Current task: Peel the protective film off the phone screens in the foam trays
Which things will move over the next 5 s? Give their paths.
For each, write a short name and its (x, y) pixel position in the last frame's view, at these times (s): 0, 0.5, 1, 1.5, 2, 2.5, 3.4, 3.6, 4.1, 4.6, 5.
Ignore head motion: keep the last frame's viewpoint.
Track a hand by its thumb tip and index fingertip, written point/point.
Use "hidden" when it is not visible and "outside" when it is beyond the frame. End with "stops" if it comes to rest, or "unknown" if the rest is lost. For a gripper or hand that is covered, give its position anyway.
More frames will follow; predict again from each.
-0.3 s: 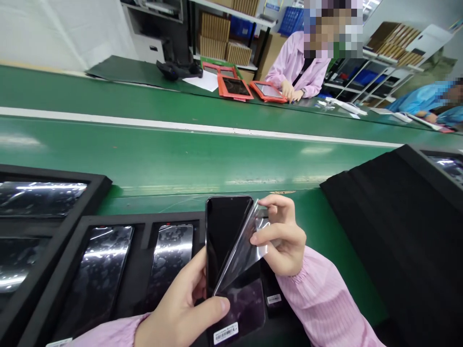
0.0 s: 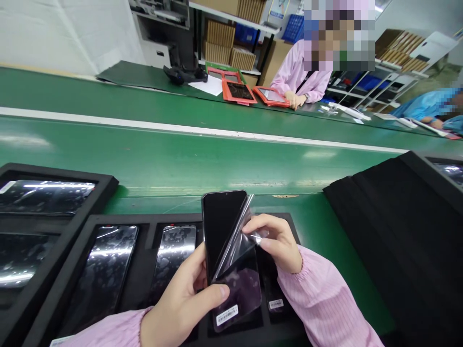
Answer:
black smartphone with barcode label: (231, 260) (236, 268) (238, 266) (238, 271) (238, 272) (239, 274) (243, 282) stops
clear protective film: (239, 255) (245, 263) (246, 264) (245, 267) (245, 270) (246, 272) (251, 280) stops
left hand: (232, 282)/(231, 234) (221, 291)/(236, 245) (209, 267)/(223, 264) (207, 265)/(215, 302) (215, 276)/(213, 302) (206, 287)/(208, 308) (211, 295)/(201, 317) (213, 298)/(206, 314) (209, 298)/(212, 313) (207, 295)/(207, 310) (208, 297)/(208, 309)
right hand: (256, 239)/(245, 234) (247, 244)/(252, 241) (249, 248)/(256, 248) (248, 249)/(255, 247) (247, 250)/(253, 246) (246, 252)/(252, 251) (242, 254)/(248, 247) (240, 257)/(249, 246) (241, 252)/(248, 246) stops

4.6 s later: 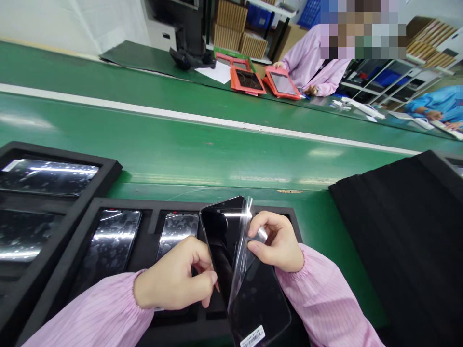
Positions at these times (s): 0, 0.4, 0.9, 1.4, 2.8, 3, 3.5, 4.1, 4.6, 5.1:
black smartphone with barcode label: (243, 272) (243, 272) (243, 272) (242, 271) (243, 272) (243, 272) (243, 271) (239, 263) (239, 263) (237, 258)
clear protective film: (250, 270) (251, 270) (250, 270) (249, 271) (250, 270) (250, 270) (251, 270) (245, 264) (244, 264) (244, 259)
left hand: (209, 282)/(209, 295) (210, 283)/(210, 295) (209, 281)/(210, 293) (208, 282)/(207, 301) (215, 283)/(209, 297) (213, 283)/(209, 293) (212, 280)/(207, 291) (216, 246)/(201, 290) stops

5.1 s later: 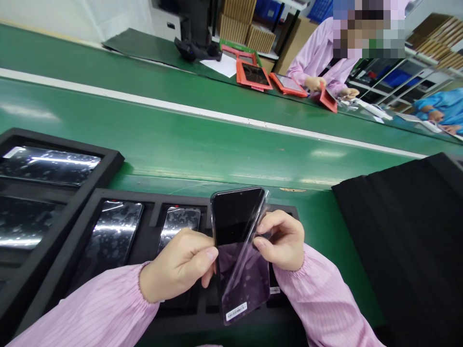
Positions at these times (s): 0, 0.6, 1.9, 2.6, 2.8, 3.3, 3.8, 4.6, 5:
left hand: (220, 243)/(203, 286) (218, 258)/(204, 280) (220, 242)/(201, 283) (217, 239)/(199, 280) (216, 240)/(198, 278) (216, 236)/(203, 276) (215, 243)/(201, 278) (215, 256)/(205, 274) (221, 264)/(211, 269)
right hand: (249, 238)/(257, 234) (249, 236)/(257, 232) (250, 240)/(259, 238) (252, 239)/(260, 238) (253, 244)/(261, 243) (251, 231)/(258, 231) (251, 233)/(259, 232) (249, 229)/(255, 223) (251, 226)/(256, 222)

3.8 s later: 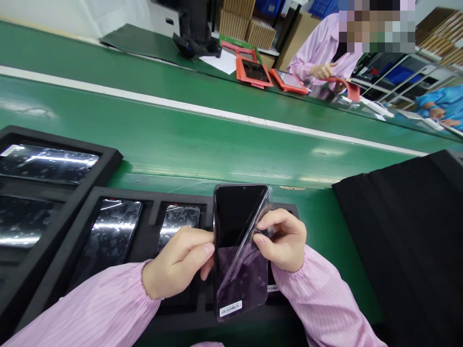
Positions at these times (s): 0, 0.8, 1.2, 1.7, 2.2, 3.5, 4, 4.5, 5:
black smartphone with barcode label: (242, 252) (241, 251) (244, 250) (244, 249) (244, 250) (248, 243) (247, 243) (248, 241) (243, 241)
clear protective film: (247, 253) (249, 251) (251, 250) (250, 250) (250, 250) (254, 245) stops
left hand: (215, 242)/(200, 276) (215, 255)/(204, 272) (220, 262)/(210, 267) (219, 255)/(213, 267) (222, 250)/(207, 267) (222, 270)/(220, 262) (221, 286)/(224, 261) (223, 302)/(226, 255) (232, 274)/(239, 234)
right hand: (251, 231)/(258, 231) (249, 227)/(254, 221) (250, 225)/(256, 221) (251, 226)/(257, 221) (251, 227)/(257, 223) (255, 221)/(262, 218) (255, 219)/(260, 216) (255, 214)/(258, 209) (256, 223)/(260, 222)

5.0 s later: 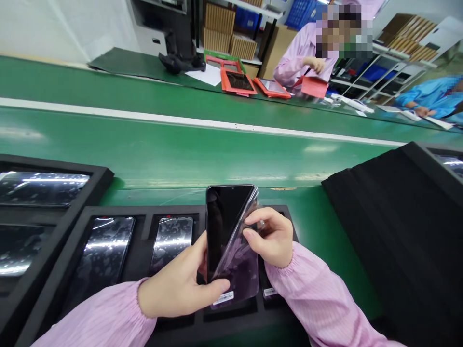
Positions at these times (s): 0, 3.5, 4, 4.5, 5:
black smartphone with barcode label: (232, 246) hidden hidden (230, 252) (232, 256)
right hand: (243, 227)/(245, 226) outside outside unknown

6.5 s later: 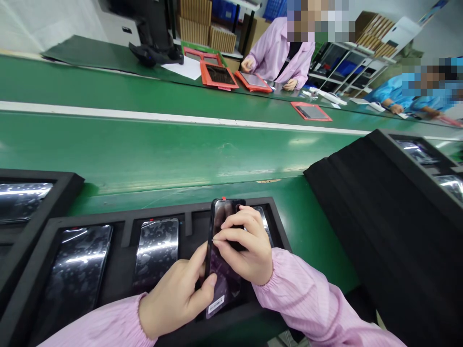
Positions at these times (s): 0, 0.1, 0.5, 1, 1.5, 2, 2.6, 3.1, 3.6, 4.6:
black smartphone with barcode label: (226, 257) (226, 258) (228, 261) (229, 269) (232, 270) (230, 260) (229, 260) (228, 259) (226, 254) (217, 241)
clear protective film: (226, 257) (226, 258) (228, 261) (230, 270) (235, 267) (230, 260) (229, 260) (228, 259) (226, 254) (217, 241)
left hand: (214, 269)/(224, 238) (213, 269)/(225, 239) (215, 275)/(221, 241) (215, 281)/(222, 246) (215, 282)/(222, 243) (216, 277)/(222, 236) (214, 278)/(219, 234) (214, 274)/(218, 231) (214, 270)/(219, 231) (204, 230)/(204, 227)
right hand: (218, 235)/(217, 240) (220, 234)/(218, 239) (228, 229)/(226, 214) (246, 217)/(249, 211) (252, 214)/(265, 210) (228, 258)/(224, 257) (224, 251)/(220, 255) (222, 251)/(219, 254) (220, 244)/(221, 254) (225, 224)/(218, 217)

